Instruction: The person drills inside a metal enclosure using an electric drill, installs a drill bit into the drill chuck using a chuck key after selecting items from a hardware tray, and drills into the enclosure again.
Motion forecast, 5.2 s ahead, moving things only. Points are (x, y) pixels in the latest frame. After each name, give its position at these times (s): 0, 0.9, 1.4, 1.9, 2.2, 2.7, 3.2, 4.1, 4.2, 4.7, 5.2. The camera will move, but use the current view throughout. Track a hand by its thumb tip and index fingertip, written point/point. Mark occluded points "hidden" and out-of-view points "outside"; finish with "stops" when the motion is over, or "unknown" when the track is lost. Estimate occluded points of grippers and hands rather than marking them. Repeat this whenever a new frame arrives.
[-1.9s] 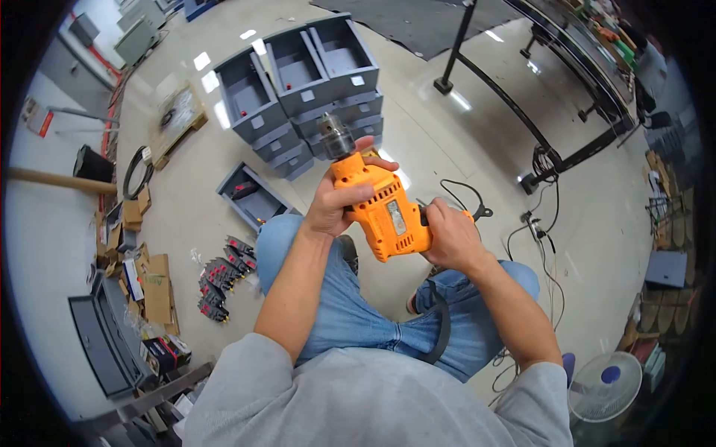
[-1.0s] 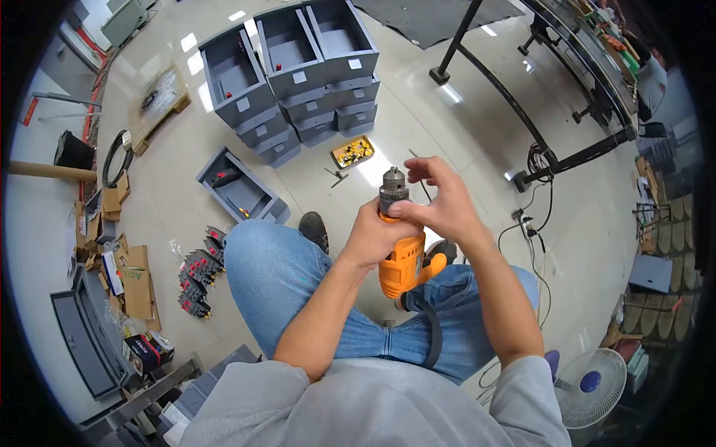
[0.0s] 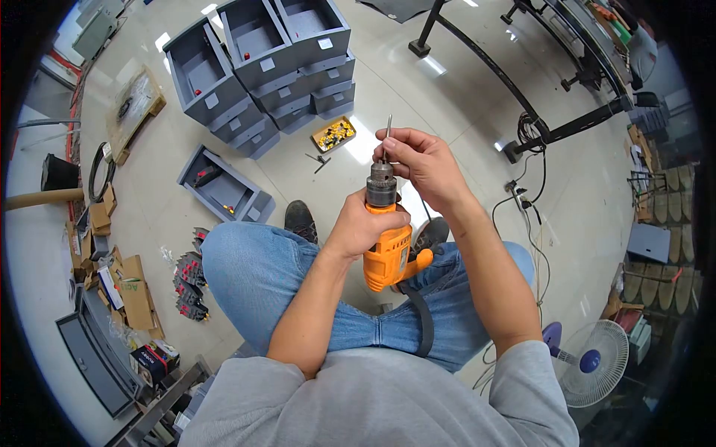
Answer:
orange electric drill: (386, 240) (381, 233) (386, 236) (385, 239) (384, 239) (381, 242) (375, 224) (370, 234) stops
thin steel drill bit: (387, 134) (378, 175) (382, 136) (381, 136) (378, 140) (372, 150) (321, 133) (303, 143) stops
left hand: (406, 218)/(397, 203) (397, 204)/(389, 194) (405, 214)/(395, 198) (405, 214)/(394, 200) (406, 210)/(394, 198) (398, 188)/(396, 191) (348, 154)/(362, 171) (336, 166)/(345, 180) stops
right hand: (387, 141)/(378, 137) (379, 187)/(388, 178) (384, 139)/(380, 137) (381, 140)/(377, 138) (377, 144)/(374, 144) (372, 154)/(369, 162) (417, 264)/(416, 226) (424, 273)/(430, 254) stops

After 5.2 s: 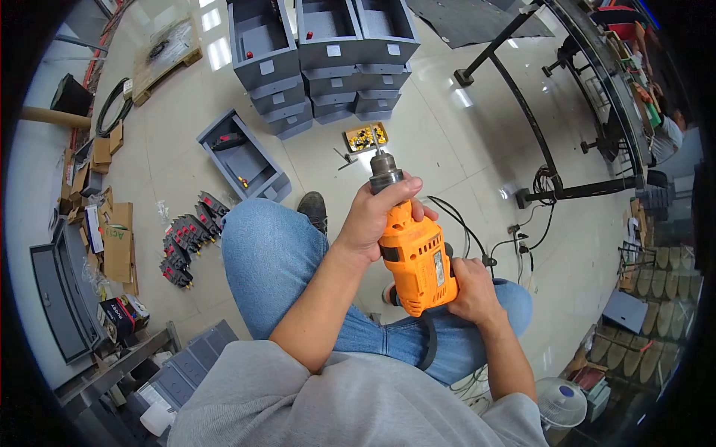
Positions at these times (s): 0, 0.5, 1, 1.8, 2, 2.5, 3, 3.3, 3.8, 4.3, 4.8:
orange electric drill: (413, 247) (413, 250) (413, 251) (415, 251) (413, 251) (410, 258) (358, 264) (351, 246) (353, 238) (367, 251) (367, 267)
thin steel drill bit: (375, 141) (376, 143) (377, 146) (376, 146) (374, 146) (355, 154) (325, 185) (312, 199) (311, 199) (319, 189) (329, 176)
T-shaped black chuck key: (348, 162) (348, 162) (348, 162) (348, 162) (348, 162) (348, 162) (348, 162) (348, 162) (350, 156) (405, 145) (453, 185)
left hand: (416, 179)/(414, 188) (411, 191)/(412, 193) (420, 204)/(415, 202) (410, 200)/(413, 196) (410, 202)/(415, 197) (398, 211)/(413, 196) (380, 257)/(355, 234) (374, 254)/(345, 228) (375, 244)/(348, 226) (389, 256)/(367, 227) (380, 256)/(360, 227)
right hand: (445, 289)/(452, 276) (446, 288)/(454, 275) (448, 285)/(456, 274) (450, 284)/(450, 262) (448, 283)/(451, 265) (449, 293)/(450, 262) (423, 238)/(401, 211) (369, 175)/(358, 170) (354, 161)/(350, 156) (411, 143)/(408, 131) (454, 199)/(454, 185)

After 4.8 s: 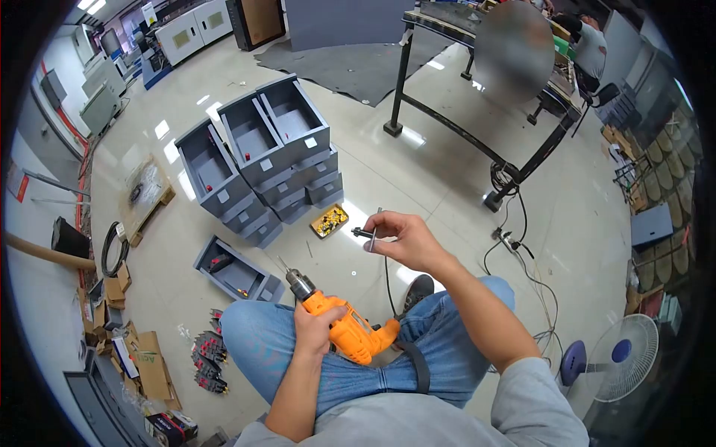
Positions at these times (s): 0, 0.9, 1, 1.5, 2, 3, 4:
orange electric drill: (338, 321) (340, 315) (340, 316) (346, 320) (356, 335) (350, 341) (363, 342)
thin steel drill bit: (283, 264) (312, 254) (312, 254) (330, 256) (346, 274) (337, 279) (355, 284)
T-shaped black chuck key: (367, 234) (336, 270) (335, 270) (342, 277) (353, 295) hidden hidden
left hand: (344, 309)/(322, 293) (358, 312)/(338, 292) (358, 312)/(338, 293) (363, 320)/(344, 300) (374, 338)/(354, 318) (369, 338)/(350, 316) (381, 344)/(368, 323)
right hand: (371, 243)/(367, 233) (349, 276)/(344, 267) (348, 276)/(343, 268) (339, 284)/(345, 276) (353, 267)/(365, 294) (339, 292)/(357, 301) (358, 271)/(370, 295)

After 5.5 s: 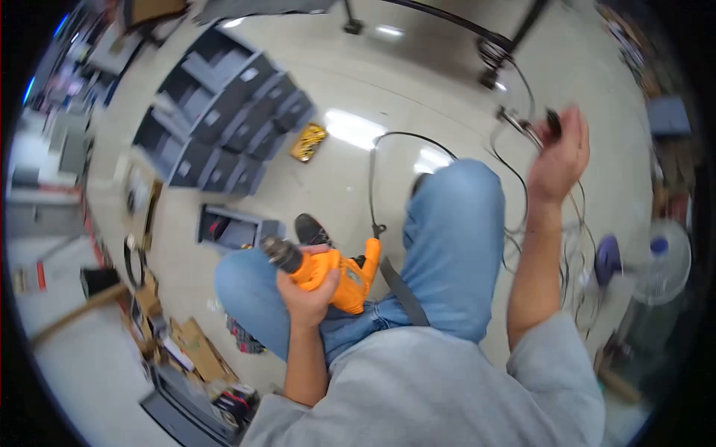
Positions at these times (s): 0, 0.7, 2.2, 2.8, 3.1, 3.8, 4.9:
orange electric drill: (327, 275) (313, 262) (351, 136) (361, 139) (365, 140) (353, 142) (333, 199)
thin steel drill bit: hidden (252, 211) hidden hidden hidden hidden (302, 217)
open gray metal enclosure: (237, 229) (237, 229) (237, 229) (249, 223) (295, 210) (326, 209) (326, 207)
left hand: (334, 270)/(312, 251) (331, 257)/(309, 241) (307, 188)/(300, 192) (284, 214)/(281, 211) (338, 205)/(337, 199) (373, 207)/(372, 197) (314, 187)/(331, 186)
right hand: (574, 108)/(555, 115) (479, 222)/(480, 225) (393, 150)/(372, 117) (401, 156)/(384, 120) (402, 154)/(387, 121) (388, 153)/(373, 122) (356, 200)/(331, 182)

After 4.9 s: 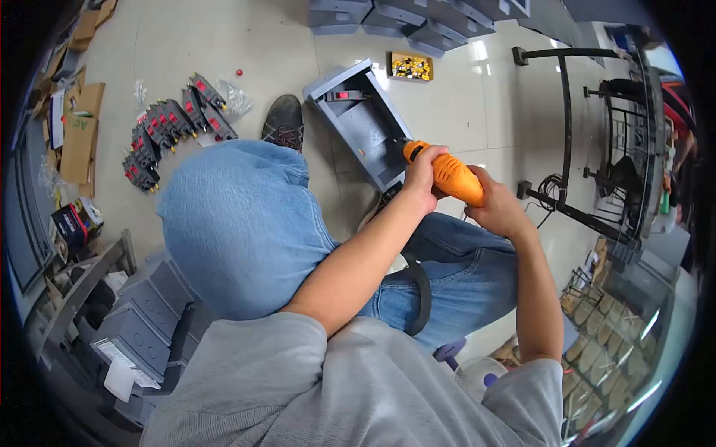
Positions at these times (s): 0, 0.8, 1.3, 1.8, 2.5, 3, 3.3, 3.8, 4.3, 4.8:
orange electric drill: (445, 173) (424, 166) (421, 161) (419, 161) (410, 161) (413, 154) stops
thin steel drill bit: (392, 140) (378, 134) hidden hidden hidden hidden hidden hidden hidden hidden
left hand: (444, 145)/(443, 154) (424, 142)/(421, 153) (421, 139)/(421, 150) (419, 140)/(418, 150) (409, 140)/(414, 144) (413, 134)/(415, 141) stops
right hand: (473, 208)/(468, 167) (452, 197)/(444, 157) (448, 190)/(440, 149) (446, 191)/(436, 149) (439, 189)/(427, 147) (436, 182)/(429, 142) (436, 182)/(428, 141) stops

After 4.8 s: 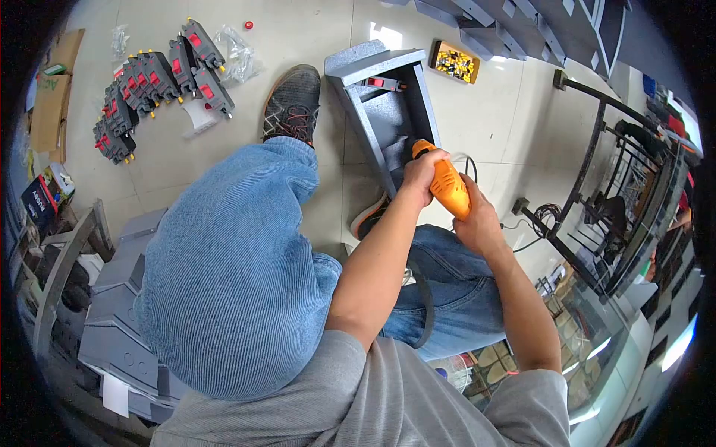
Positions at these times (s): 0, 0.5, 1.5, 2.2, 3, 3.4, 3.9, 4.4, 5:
orange electric drill: (443, 180) (444, 180) (492, 238) (545, 253) (446, 207) (477, 237) stops
thin steel drill bit: hidden hidden hidden (543, 163) (458, 169) (583, 349) hidden hidden hidden
left hand: (445, 152)/(444, 155) (444, 152)/(443, 156) (478, 184)/(466, 184) (604, 315)/(624, 261) (471, 269)/(485, 214) (468, 280)/(483, 227) (473, 271)/(471, 212) (472, 362)/(490, 312) (420, 120)/(418, 134)
right hand: (460, 215)/(463, 169) (462, 220)/(465, 173) (515, 234)/(489, 208) (523, 242)/(537, 225) (426, 220)/(448, 219) (599, 364)/(612, 363) outside outside (525, 236)/(528, 205)

